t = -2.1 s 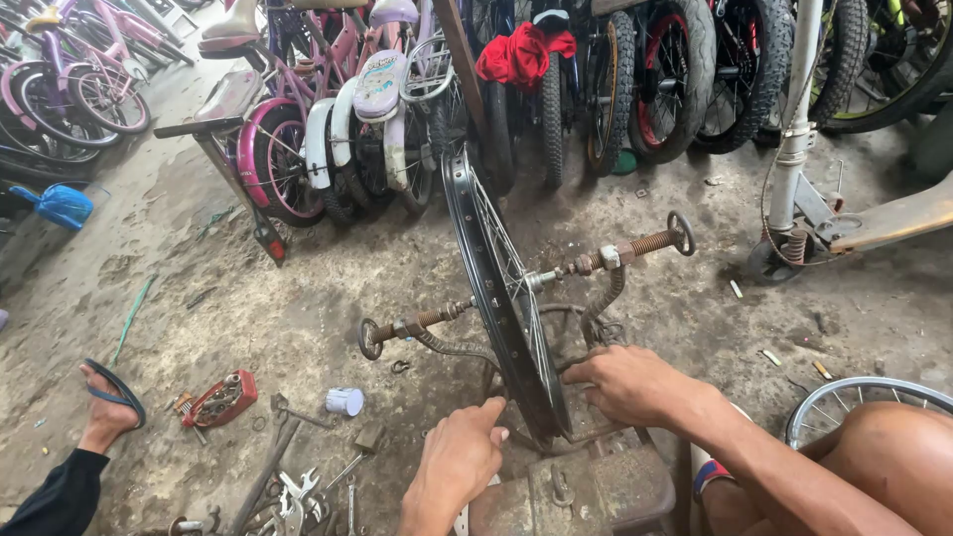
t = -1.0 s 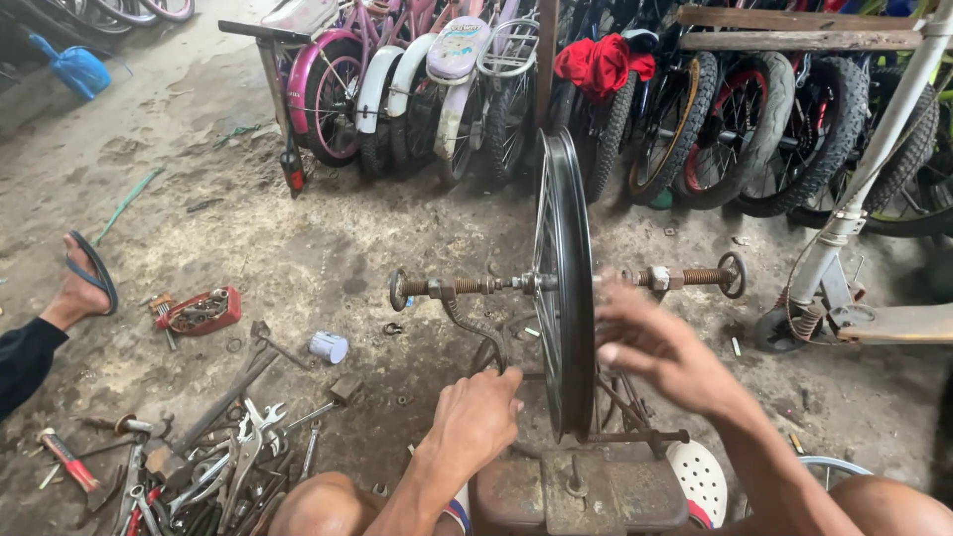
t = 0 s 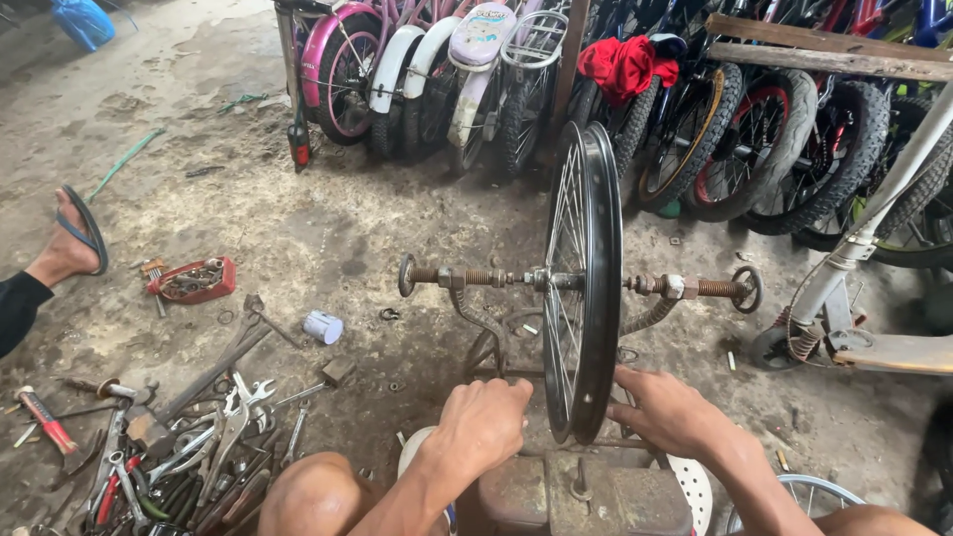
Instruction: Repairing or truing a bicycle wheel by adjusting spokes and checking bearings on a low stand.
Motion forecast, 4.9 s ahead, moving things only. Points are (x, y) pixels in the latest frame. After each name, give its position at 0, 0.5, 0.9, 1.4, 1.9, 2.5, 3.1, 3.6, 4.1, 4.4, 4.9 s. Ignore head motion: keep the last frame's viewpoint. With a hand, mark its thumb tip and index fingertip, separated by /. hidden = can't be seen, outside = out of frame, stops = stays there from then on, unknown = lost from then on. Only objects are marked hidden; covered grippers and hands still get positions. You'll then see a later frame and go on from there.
left hand: (513, 417)/(512, 404) (515, 418)/(513, 406) (522, 422)/(515, 404) (522, 417)/(512, 402) (518, 413)/(511, 401) (521, 415)/(512, 398) (521, 416)/(512, 400) (513, 413)/(515, 402) (519, 416)/(522, 404) (541, 362)/(537, 327) (520, 337)/(511, 302)
right hand: (608, 409)/(608, 376) (608, 411)/(601, 367) (588, 391)/(577, 377) (570, 378)/(570, 367) (643, 325)/(623, 295) (592, 380)/(576, 361) (596, 398)/(587, 391) (619, 403)/(596, 388) (611, 389)/(593, 358) (616, 341)/(594, 328) (606, 371)/(622, 338)

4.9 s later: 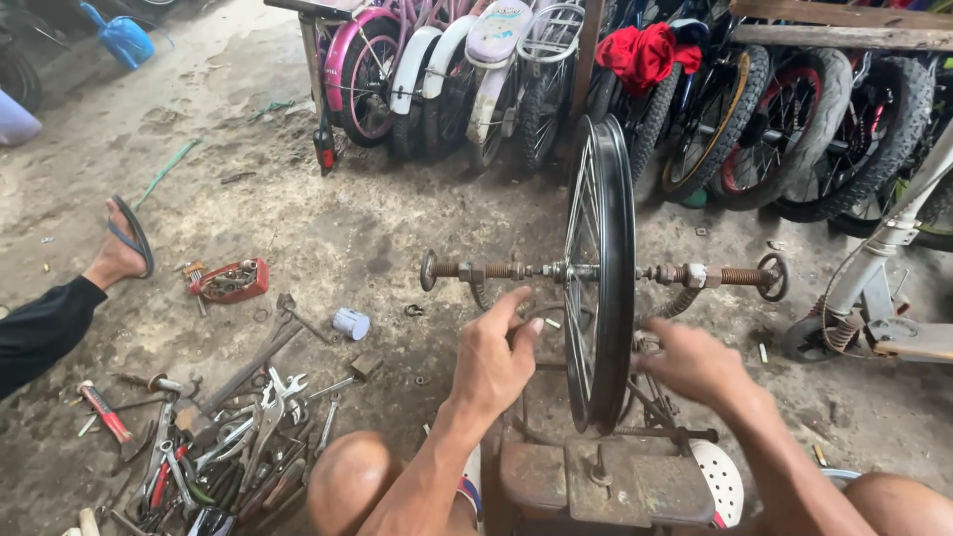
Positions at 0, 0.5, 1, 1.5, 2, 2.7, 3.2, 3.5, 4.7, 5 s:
left hand: (536, 322)/(527, 287) (540, 334)/(534, 320) (541, 389)/(533, 372) (525, 383)/(535, 370) (529, 386)/(534, 373) (529, 390)/(535, 373) (534, 388)/(536, 373) (530, 388)/(533, 375) (539, 356)/(539, 327) (555, 350)/(548, 334)
right hand: (623, 358)/(641, 326) (629, 389)/(629, 341) (627, 391)/(626, 343) (627, 379)/(613, 354) (630, 392)/(625, 358) (611, 404)/(604, 382) (621, 397)/(619, 384) (618, 419)/(611, 380) (642, 357)/(633, 343) (632, 344)/(619, 344)

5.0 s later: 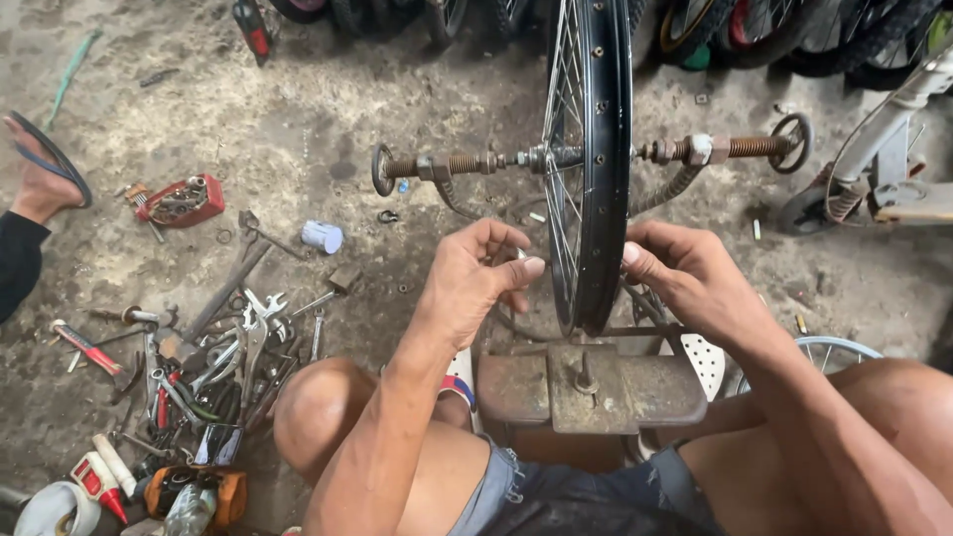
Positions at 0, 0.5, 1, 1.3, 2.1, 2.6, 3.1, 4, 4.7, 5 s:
black spoked bicycle wheel: (585, 158) (587, 176) (591, 180) (590, 184) (593, 206) (593, 212) (596, 202) (593, 196) stops
left hand: (535, 266)/(527, 249) (522, 257)/(525, 238) (518, 257)/(517, 239) (520, 256)/(521, 237) (518, 257)/(519, 238) (516, 255)/(516, 237) (525, 255)/(521, 239) (509, 246)/(505, 231) (510, 248)/(506, 233) (499, 249)/(498, 234)
right hand: (621, 252)/(607, 253) (609, 291)/(609, 265) (693, 321)/(694, 276) (708, 366)/(707, 335) (684, 309)/(670, 261) (590, 318)/(596, 297) (649, 260)/(639, 256) (702, 336)/(708, 299) (692, 357)/(697, 340) (696, 337)/(700, 361)

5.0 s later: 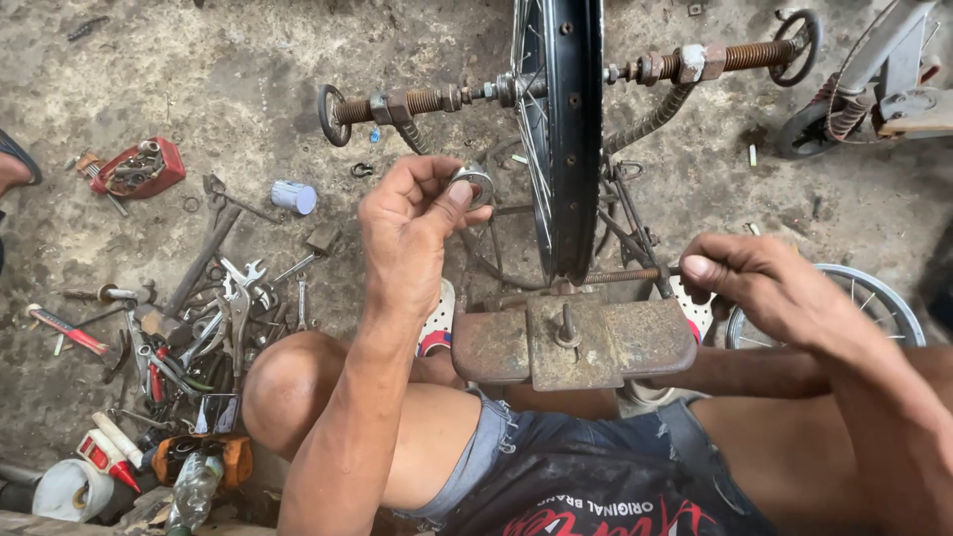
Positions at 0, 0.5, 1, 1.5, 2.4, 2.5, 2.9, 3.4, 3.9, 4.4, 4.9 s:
black spoked bicycle wheel: (560, 104) (560, 104) (560, 104) (572, 98) (565, 81) (563, 77) (567, 77) (578, 72) (573, 76) (562, 41) (554, 11)
round metal spoke wrench: (472, 186) (457, 190) (472, 165) (493, 130) (432, 108) (452, 111) (480, 150) (478, 164) (491, 169) (512, 197) (540, 245)
left hand: (463, 184)/(461, 167) (448, 187)/(449, 171) (497, 131)/(495, 173) (571, 104)/(559, 132) (455, 127)/(452, 72) (466, 116)/(465, 79) (487, 145)/(478, 118) (478, 153)/(469, 141) (494, 167)/(484, 149) (513, 196)/(513, 187) (532, 239)/(522, 230)
right hand: (687, 264)/(691, 288) (703, 242)/(711, 285) (728, 178)/(697, 198) (684, 179)/(678, 188) (677, 148)/(664, 163) (656, 141)/(637, 158) (596, 161)/(576, 169) (643, 129)/(620, 134) (589, 190)/(579, 180) (579, 167)/(583, 158) (581, 187)/(581, 162)

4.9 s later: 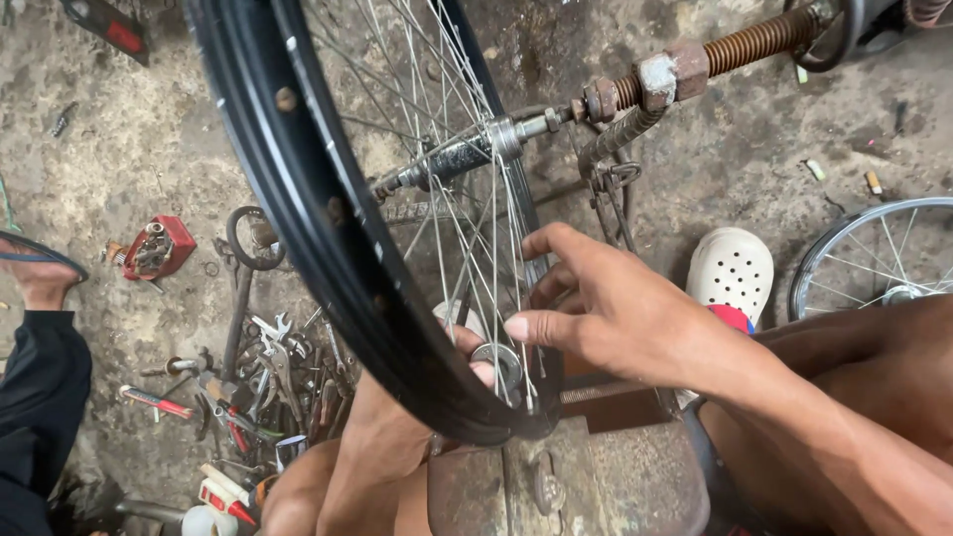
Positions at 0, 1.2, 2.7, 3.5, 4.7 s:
black spoked bicycle wheel: (395, 171) (364, 185) (442, 230) (450, 225) (454, 226)
round metal spoke wrench: (496, 368) (518, 378) (515, 365) hidden (505, 384)
left hand: (483, 369)/(474, 349) (512, 380)/(517, 360) (511, 365)/(521, 354) (513, 364)/(489, 353) (495, 386)/(485, 349)
right hand: (513, 328)/(519, 258) (515, 340)/(516, 273) (532, 335)/(525, 324) (549, 356)/(529, 332) (520, 370)/(557, 353)

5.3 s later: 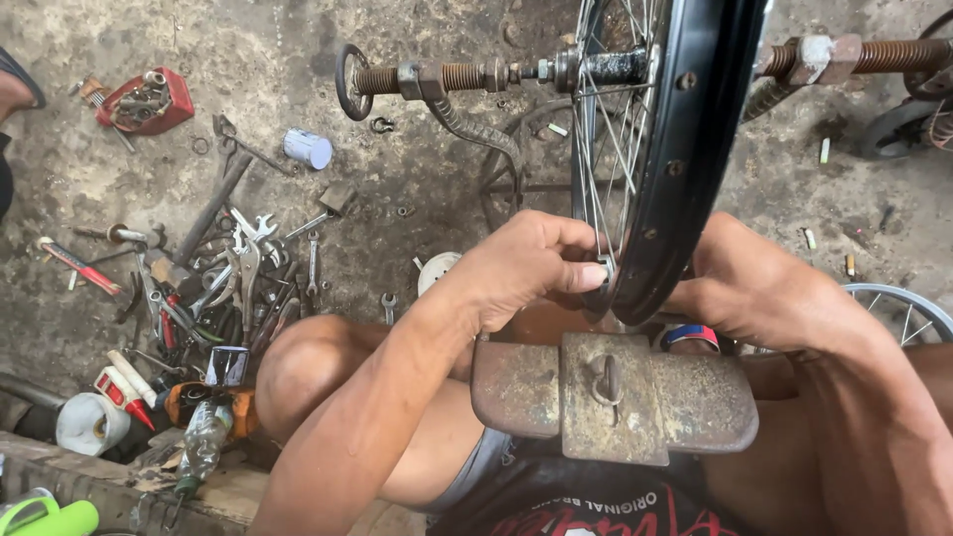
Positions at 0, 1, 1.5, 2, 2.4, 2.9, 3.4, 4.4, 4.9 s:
black spoked bicycle wheel: (663, 112) (606, 91) (605, 80) (595, 79) (588, 81) (592, 95) (630, 123) (668, 117) (639, 118)
round metal spoke wrench: (606, 272) (621, 285) (607, 289) (619, 292) (623, 295) (621, 295) (613, 293) (598, 289) (585, 287)
left hand: (600, 274)/(616, 263) (632, 261)/(626, 247) (603, 284)/(558, 286) (622, 286)/(584, 286) (630, 286)/(580, 291) (627, 282)/(598, 289) (623, 275)/(606, 295) (597, 275)/(608, 274) (576, 280)/(584, 254)
right hand: (626, 299)/(616, 290) (668, 213)/(666, 175) (681, 195)/(674, 158) (659, 216)/(655, 173) (644, 236)/(640, 178) (639, 234)/(643, 182) (646, 249)/(627, 184) (642, 281)/(648, 284) (634, 270)/(646, 255)

